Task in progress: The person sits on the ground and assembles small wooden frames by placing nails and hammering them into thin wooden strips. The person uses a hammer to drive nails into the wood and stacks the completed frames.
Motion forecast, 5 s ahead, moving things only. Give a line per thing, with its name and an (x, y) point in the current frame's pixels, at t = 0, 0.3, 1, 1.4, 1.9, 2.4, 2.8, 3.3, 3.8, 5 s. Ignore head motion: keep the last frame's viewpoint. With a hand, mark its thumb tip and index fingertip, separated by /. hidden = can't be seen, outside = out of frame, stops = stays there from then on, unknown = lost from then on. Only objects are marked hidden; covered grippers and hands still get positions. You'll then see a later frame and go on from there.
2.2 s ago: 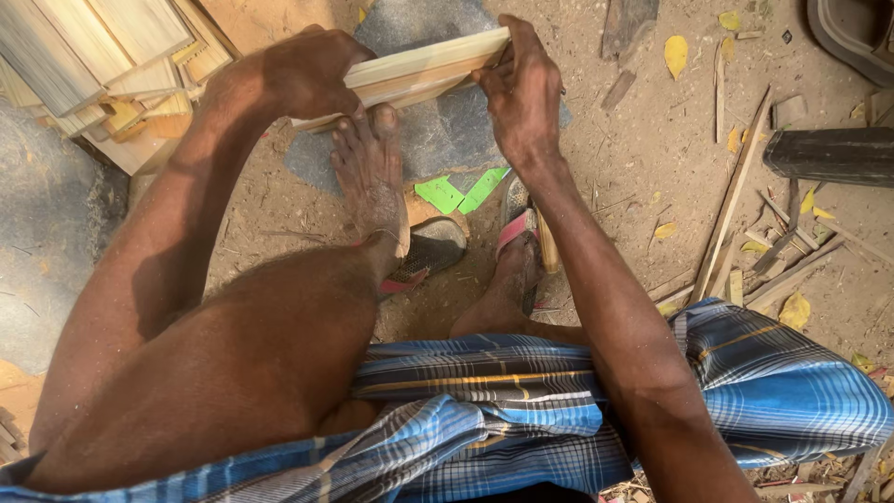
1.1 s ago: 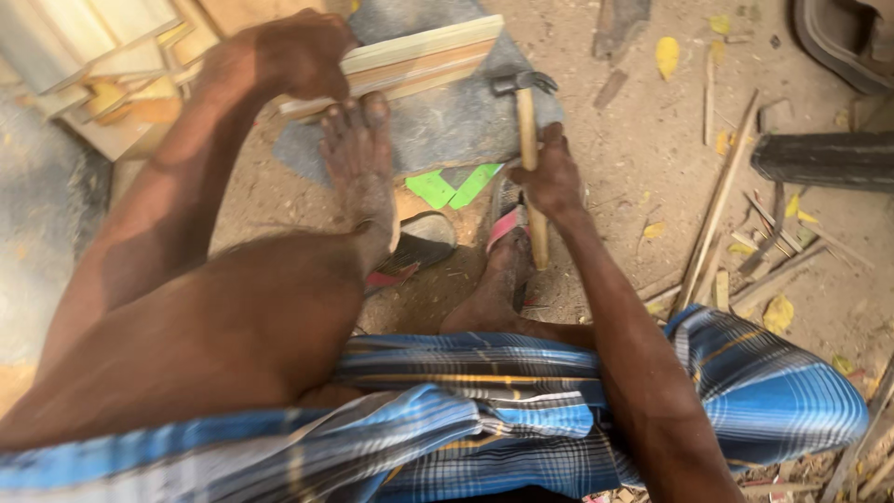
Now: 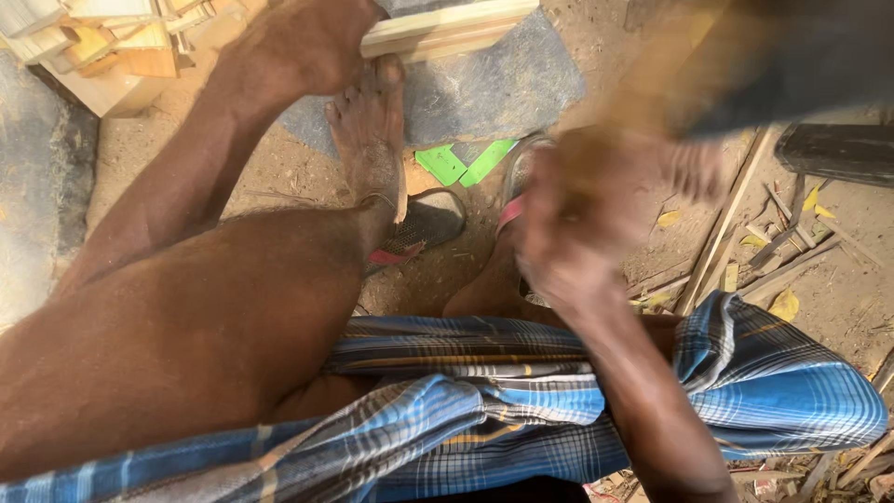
claw hammer with wooden handle: (668, 73) (497, 60) (651, 106) (541, 144) (389, 39) outside (514, 205) (547, 172) (511, 83) hidden
assembled striped wooden panel: (440, 31) (427, 35) outside outside outside outside outside outside outside (99, 456)
left hand: (371, 56)/(381, 39) (352, 51)/(367, 43) (362, 14)/outside (356, 6)/outside outside outside outside (307, 9)/outside outside (143, 424)/outside
right hand: (524, 162)/(526, 105) (514, 161)/(513, 112) (547, 203)/(619, 140) (512, 220)/(557, 151) (480, 166)/(465, 92) (535, 151)/(560, 57) (512, 206)/(526, 147) (464, 203)/(459, 151) (497, 193)/(497, 153) (527, 179)/(530, 149)

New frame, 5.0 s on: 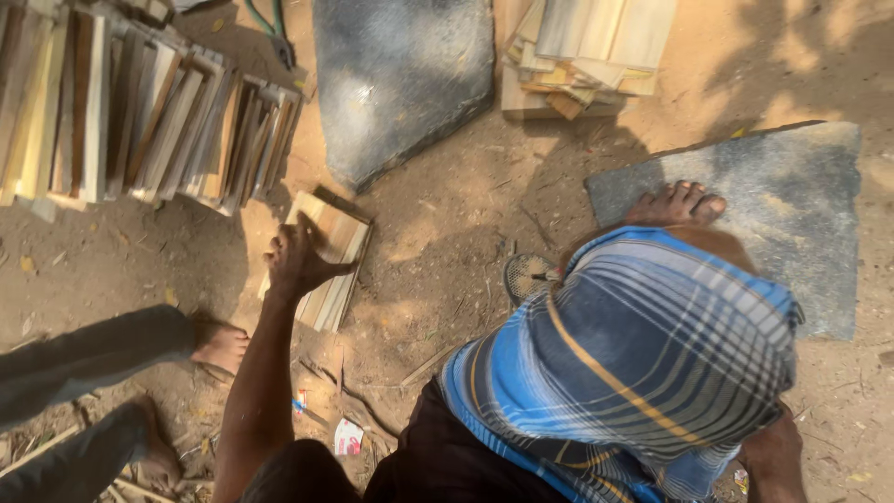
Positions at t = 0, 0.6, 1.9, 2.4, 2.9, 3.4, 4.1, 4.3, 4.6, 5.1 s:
claw hammer with wooden handle: hidden (745, 320) (745, 358) (737, 364) (761, 357) (737, 339) (737, 344) (752, 346) (754, 329) (745, 367)
assembled striped wooden panel: (321, 258) (341, 240) stops
orange-brown wooden strip: hidden hidden outside outside (658, 3) (594, 11) outside outside outside outside
wide whitish wooden plank: hidden hidden outside outside (679, 43) (615, 47) (662, 4) (668, 17) (666, 25) (692, 24)
left hand: (357, 269)/(299, 206) (360, 260)/(303, 207) (581, 120)/(532, 59) (663, 80)/outside (611, 73)/(556, 5) (517, 41)/(496, 60) (553, 16)/(527, 29) (563, 16)/(530, 26) (563, 30)/(537, 38) (654, 72)/(592, 9)
right hand: (719, 400)/(739, 383) (726, 375)/(743, 339) (736, 383)/(769, 354) (738, 384)/(771, 357) (742, 390)/(778, 358) (723, 378)/(758, 348) (728, 362)/(762, 335) (726, 366)/(766, 336) (717, 352)/(755, 323) (742, 374)/(775, 345)

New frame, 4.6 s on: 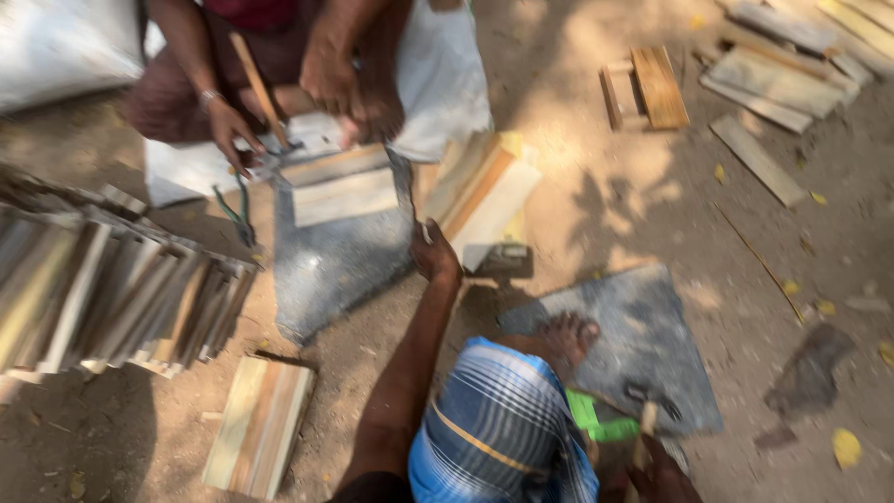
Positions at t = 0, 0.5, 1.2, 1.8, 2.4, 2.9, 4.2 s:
claw hammer with wooden handle: (647, 426) (642, 466) (636, 458) (629, 470) outside stops
orange-brown wooden strip: (475, 193) (485, 188) (474, 186) (632, 309) (592, 301) (591, 299) (605, 299)
pale grained wooden strip: (453, 182) (470, 169) (463, 166) (658, 290) (616, 287) (599, 274) (611, 246)
wide whitish wooden plank: (497, 212) (508, 214) (496, 212) (496, 212) (496, 212) (496, 212) (601, 328)
left hand: (432, 220)/(417, 224) (496, 242)/(447, 207) (468, 219)/(447, 187) (591, 316)/(614, 271) (551, 304)/(539, 261) (552, 295)/(546, 265) (576, 336)/(595, 322)
right hand: (621, 455)/(641, 420) (632, 469)/(649, 436) (632, 466)/(649, 434) (623, 461)/(641, 428) (644, 357)/(682, 338) (626, 329)/(658, 311) (685, 352)/(695, 337)

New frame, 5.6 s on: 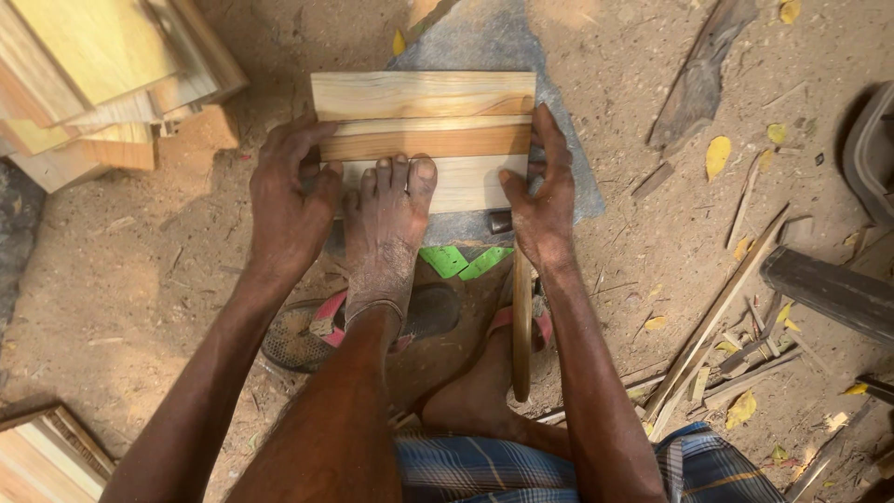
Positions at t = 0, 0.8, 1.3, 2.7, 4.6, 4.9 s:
claw hammer with wooden handle: (521, 300) (521, 300) (521, 300) (521, 300) (570, 232) (551, 220)
orange-brown wooden strip: (426, 138) (424, 150) (428, 164) (442, 151) (471, 151) hidden
left hand: (328, 172)/(332, 124) (322, 179)/(311, 148) (314, 192)/(320, 178) outside (461, 166)/(451, 148) unknown
right hand: (507, 175)/(548, 105) (513, 173)/(527, 140) (516, 167)/(512, 149) (559, 262)/(554, 248) (549, 299)/(582, 249) (545, 287)/(568, 250)

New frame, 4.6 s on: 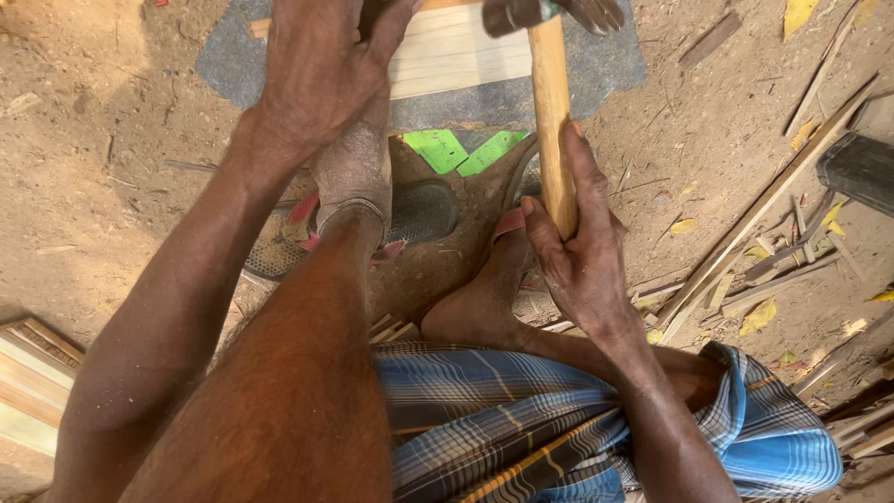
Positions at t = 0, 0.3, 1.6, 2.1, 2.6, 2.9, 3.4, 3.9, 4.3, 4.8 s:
claw hammer with wooden handle: (555, 115) (529, 96) (578, 152) (515, 130) (495, 114) (542, 145) (524, 257) (540, 282) stops
orange-brown wooden strip: (436, 6) hidden (419, 1) outside outside outside outside outside outside outside
wide whitish wooden plank: (440, 53) (440, 53) (440, 53) (440, 53) (440, 53) (440, 53) (440, 53) (440, 53) (432, 59) (440, 76)
right hand: (526, 207)/(570, 138) (522, 192)/(549, 139) (520, 195)/(526, 171) (521, 166)/(540, 117) (504, 164)/(513, 116) (510, 186)/(536, 145) (507, 213)/(511, 156) (540, 127)/(535, 60) (493, 123)/(513, 24) (495, 97)/(516, 40)

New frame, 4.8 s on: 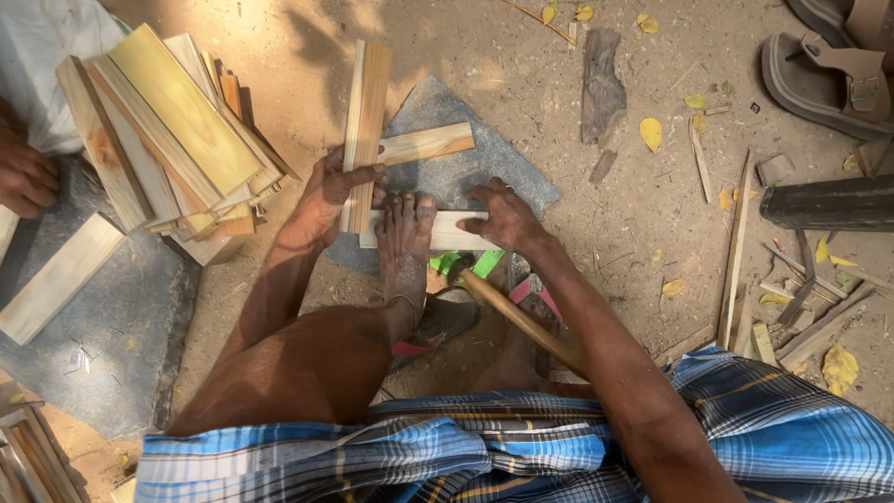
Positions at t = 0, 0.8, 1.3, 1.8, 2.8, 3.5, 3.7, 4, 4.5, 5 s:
claw hammer with wooden handle: (510, 310) (510, 310) (510, 310) (510, 310) (484, 283) (492, 206) (510, 206) (533, 198) (534, 196) (487, 217)
orange-brown wooden strip: (365, 133) (448, 159) (451, 177) (454, 176) (456, 176) (455, 177) (462, 175) (464, 176) (468, 178) (460, 184)
wide whitish wooden plank: (440, 231) (454, 176) (441, 191) (444, 189) (451, 187) (456, 189) (462, 187) (463, 186) (471, 188) (456, 193)
left hand: (381, 168)/(382, 149) (413, 190)/(410, 167) unknown
right hand: (464, 225)/(470, 200) (489, 172)/(508, 158) (505, 178)/(506, 165) (509, 180)/(515, 180) (514, 323)/(520, 317) (524, 277)/(533, 242) (524, 277)/(523, 241) (540, 263)/(552, 242) (532, 268)/(524, 233) (531, 287)/(515, 246)

